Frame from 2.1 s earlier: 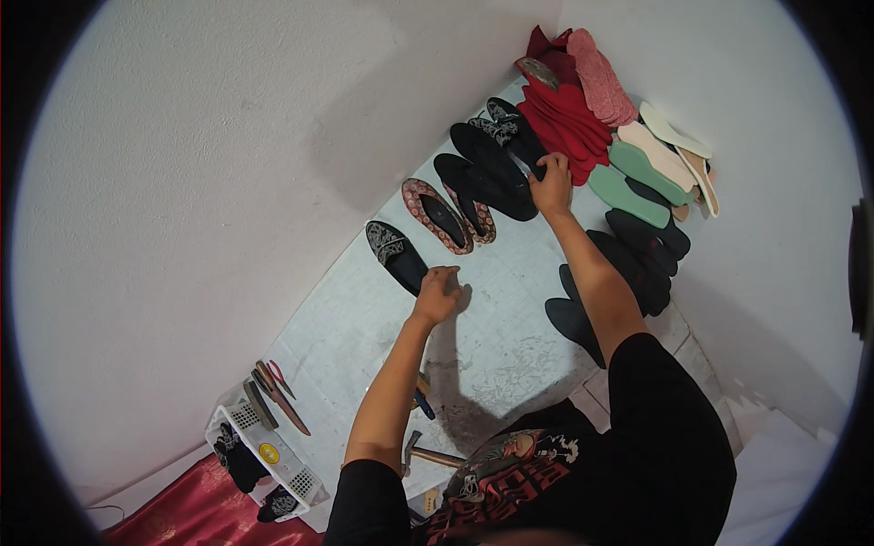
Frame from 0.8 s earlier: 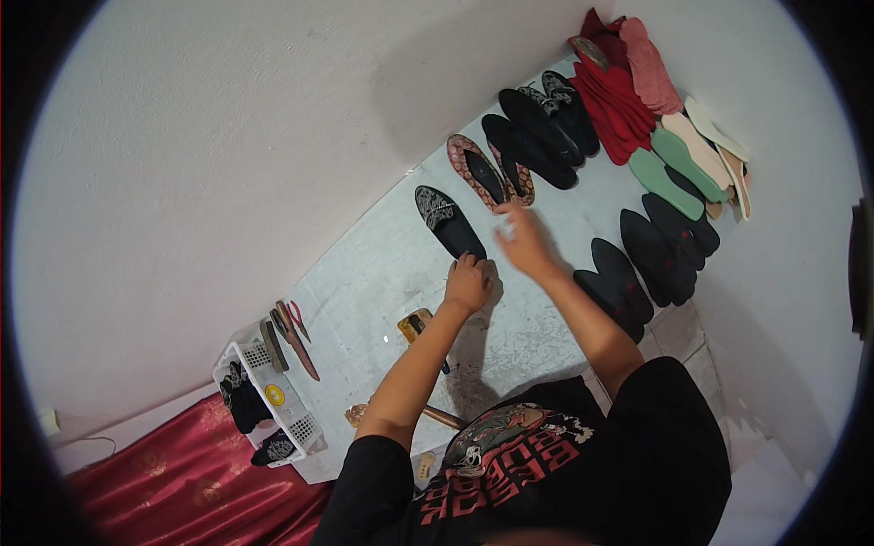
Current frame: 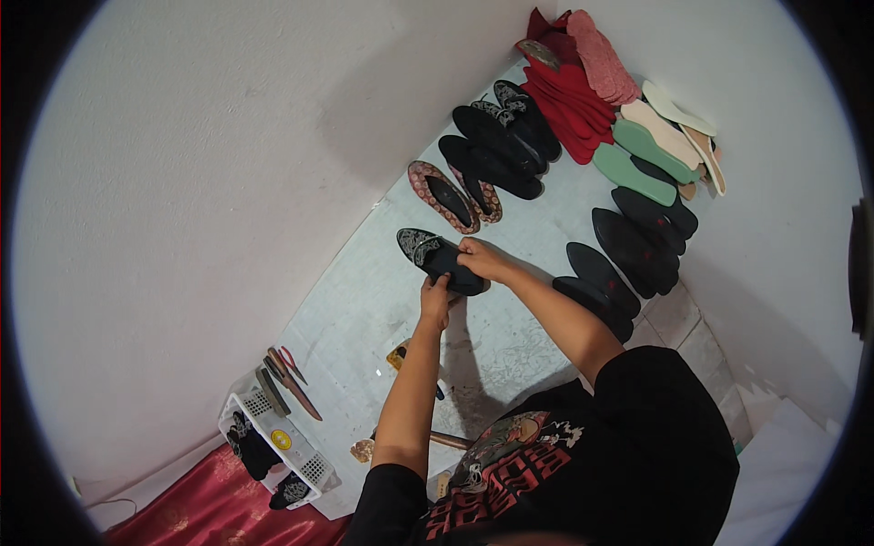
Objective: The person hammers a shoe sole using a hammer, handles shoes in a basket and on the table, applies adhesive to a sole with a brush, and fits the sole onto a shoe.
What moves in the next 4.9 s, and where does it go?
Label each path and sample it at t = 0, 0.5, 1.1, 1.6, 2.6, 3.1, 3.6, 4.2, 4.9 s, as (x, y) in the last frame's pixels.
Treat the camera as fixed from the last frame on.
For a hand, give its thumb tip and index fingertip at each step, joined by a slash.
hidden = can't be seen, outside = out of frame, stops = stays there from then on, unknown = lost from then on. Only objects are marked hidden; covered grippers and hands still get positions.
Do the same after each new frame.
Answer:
black embroidered shoe with unsoled tan bottom: (441, 261) (453, 285) (487, 320) (497, 347) (421, 437) (368, 444) (358, 445) stops
left hand: (450, 275)/(439, 270) (461, 306)/(455, 296) (503, 344)/(489, 325) (496, 362)/(493, 357) (400, 451)/(385, 438) (355, 444)/(349, 434) (346, 440)/(339, 430) (387, 446)/(389, 443) (444, 437)/(448, 433)
right hand: (458, 262)/(459, 256) (451, 278)/(454, 238) (490, 272)/(477, 253) (500, 301)/(500, 272) (481, 396)/(488, 378) (409, 406)/(409, 386) (378, 433)/(378, 407) (585, 328)/(593, 310) (591, 314)/(603, 289)

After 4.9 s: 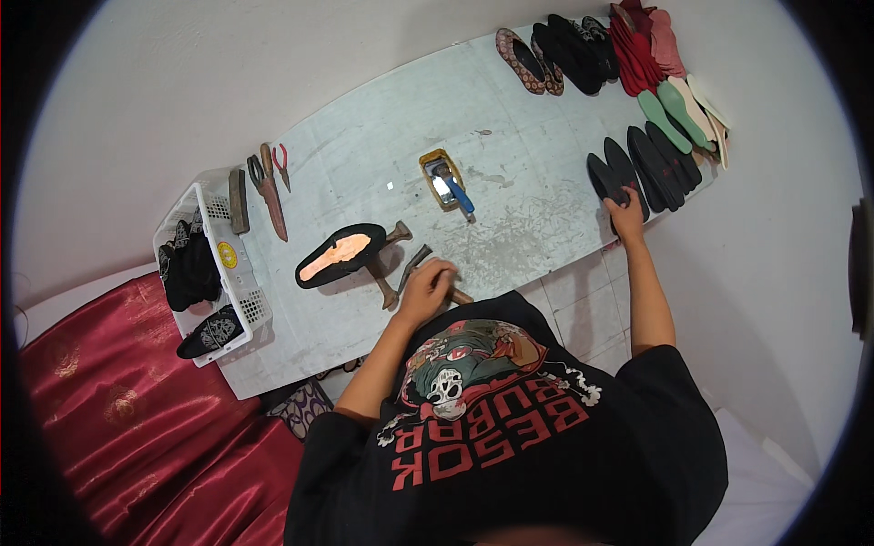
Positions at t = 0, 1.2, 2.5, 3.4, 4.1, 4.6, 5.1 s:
black rubber sole: (624, 176) (426, 277) (440, 253) (439, 253) (451, 252) (447, 257) (435, 251)
blue-handled glue brush: (456, 191) (452, 188) (450, 207) (442, 219) (448, 216) (449, 218) (437, 224)
left hand: (445, 272)/(450, 270) (414, 252)/(441, 251) (421, 227)/(448, 224) (419, 223)/(456, 225) (429, 225)/(465, 228) (427, 232)/(461, 232) (411, 223)/(449, 224)
right hand: (607, 202)/(621, 187) (466, 209)/(463, 178) (450, 206)/(456, 199) (443, 215)/(451, 209) (451, 212)/(458, 202) (455, 215)/(462, 204) (445, 220)/(451, 209)

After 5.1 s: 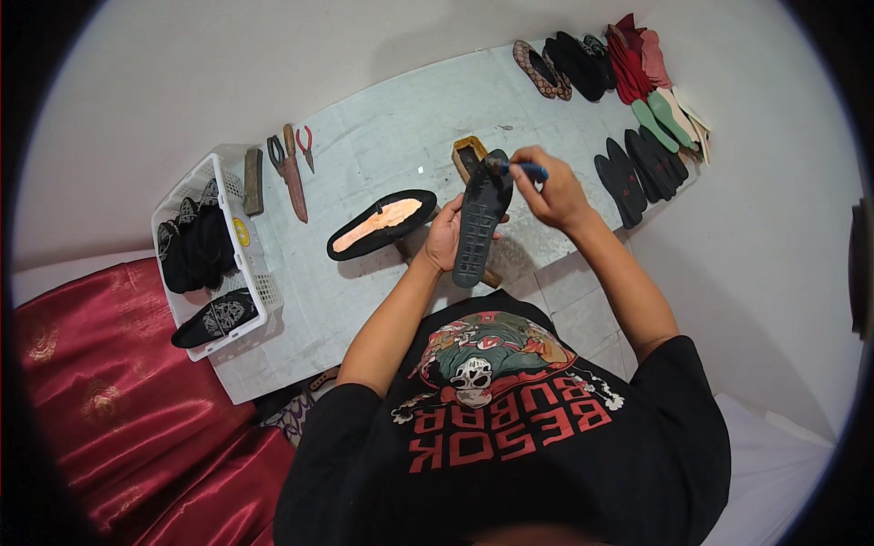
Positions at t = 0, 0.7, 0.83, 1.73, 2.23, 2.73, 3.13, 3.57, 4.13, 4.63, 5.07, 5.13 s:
blue-handled glue brush: (519, 169) (525, 188) (531, 156) (518, 176) (510, 183) (512, 187) (522, 194) (515, 212) (507, 197) (524, 194) (527, 189) (529, 173)
left hand: (460, 192)/(497, 194) (454, 193)/(494, 195) (456, 195)/(496, 199) (445, 191)/(485, 192) (443, 191)/(485, 193) (448, 193)/(489, 195) (449, 190)/(491, 193) (456, 196)/(496, 196) (456, 194)/(495, 196) (446, 177)/(491, 180) (450, 179)/(495, 181) (453, 180)/(497, 183)
right hand: (515, 175)/(517, 167) (513, 195)/(518, 185) (524, 161)/(531, 153) (512, 176)/(519, 171) (504, 183)/(511, 175) (505, 188)/(512, 180) (517, 192)/(524, 187) (511, 212)/(516, 205) (502, 195)/(510, 187) (520, 189)/(525, 186) (528, 177)/(534, 173) (530, 163)/(537, 160)

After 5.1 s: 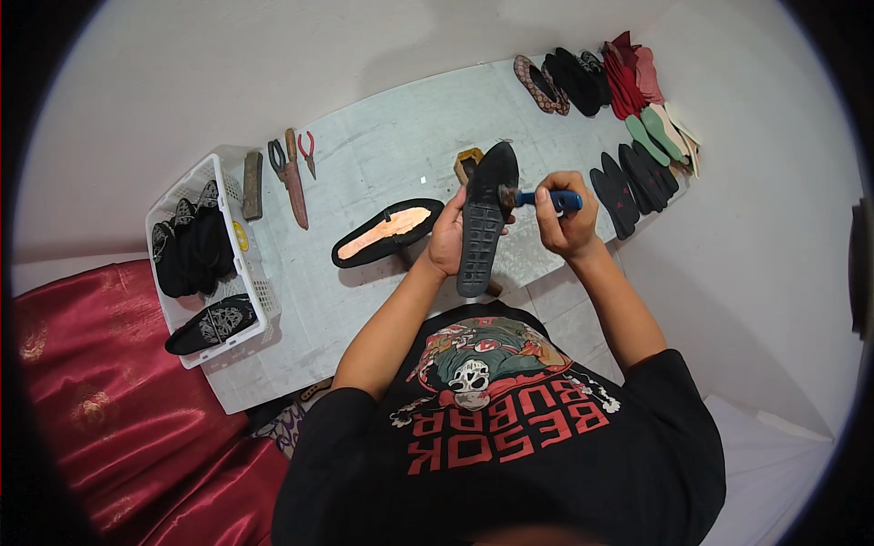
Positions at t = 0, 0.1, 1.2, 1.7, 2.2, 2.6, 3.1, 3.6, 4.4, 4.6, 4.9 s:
black rubber sole: (485, 218) (487, 220) (492, 228) (491, 228) (498, 225) (496, 220) (505, 209) (507, 205) (492, 233) (485, 254) (483, 253)
blue-handled glue brush: (539, 199) (542, 184) (563, 167) (555, 173) (554, 187) (544, 182) (547, 182) (539, 189) (551, 126) (501, 158) (489, 172)
left hand: (460, 189)/(503, 192) (463, 190)/(505, 193) (464, 197)/(510, 202) (469, 201)/(511, 205) (472, 199)/(516, 206) (474, 199)/(513, 197) (479, 194)/(513, 185) (466, 179)/(514, 173) (476, 216)/(512, 204) (471, 238)/(500, 229) (466, 243)/(488, 228)
right hand: (541, 188)/(546, 184) (543, 174)/(550, 172) (560, 161)/(567, 159) (551, 172)/(558, 169) (547, 187)/(554, 184) (539, 183)/(546, 177) (544, 178)/(551, 174) (536, 180)/(543, 177) (556, 122)/(555, 124) (503, 147)/(506, 151) (485, 165)/(491, 164)

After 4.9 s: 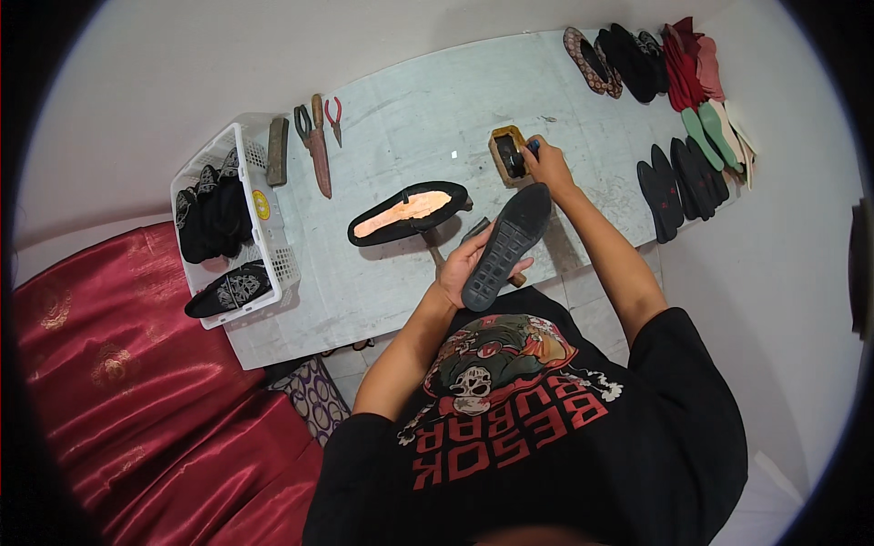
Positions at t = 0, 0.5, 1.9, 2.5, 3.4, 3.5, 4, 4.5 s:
black rubber sole: (507, 246) (502, 215) (518, 173) (524, 171) (513, 160) (517, 160) (513, 159) (505, 153)
blue-handled glue brush: (527, 153) (538, 146) (572, 193) (565, 218) (533, 233) (542, 222) (557, 231) (552, 236)
left hand: (489, 233)/(516, 219) (480, 206)/(508, 185) (490, 169)/(532, 162) (496, 164)/(538, 158) (491, 154)/(529, 144) (492, 153)/(528, 143) (486, 150)/(526, 137) (482, 148)/(516, 127)
right hand: (523, 146)/(530, 145) (529, 143)/(532, 140) (558, 188)/(565, 186) (550, 212)/(558, 212) (526, 218)/(532, 220) (529, 211)/(536, 214) (548, 217)/(553, 225) (547, 216)/(554, 222)

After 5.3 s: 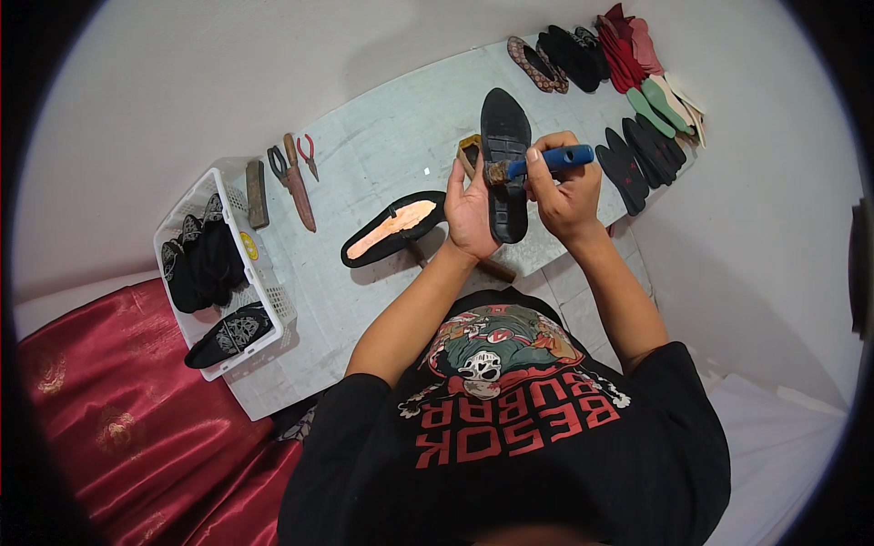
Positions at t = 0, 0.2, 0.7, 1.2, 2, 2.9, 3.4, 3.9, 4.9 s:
black rubber sole: (505, 164) (496, 162) (507, 162) (499, 154) (504, 155) (511, 169) (518, 176) (522, 189) (530, 180)
blue-handled glue brush: (539, 162) (529, 204) (539, 171) (539, 185) (567, 132) (557, 168) (570, 168) (589, 150) (599, 154)
left hand: (453, 160)/(501, 136) (441, 157)/(499, 132) (448, 160)/(506, 140) (448, 155)/(497, 128) (481, 156)/(499, 126) (476, 160)/(517, 150) (482, 167)/(524, 156) (487, 177)/(534, 177) (497, 170)/(540, 164)
right hand: (529, 157)/(534, 160) (520, 191)/(525, 190) (530, 154)/(535, 158) (531, 175)/(535, 177) (559, 131)/(563, 125) (551, 160)/(556, 157) (560, 159)/(568, 163) (578, 148)/(580, 148) (592, 151)/(597, 150)

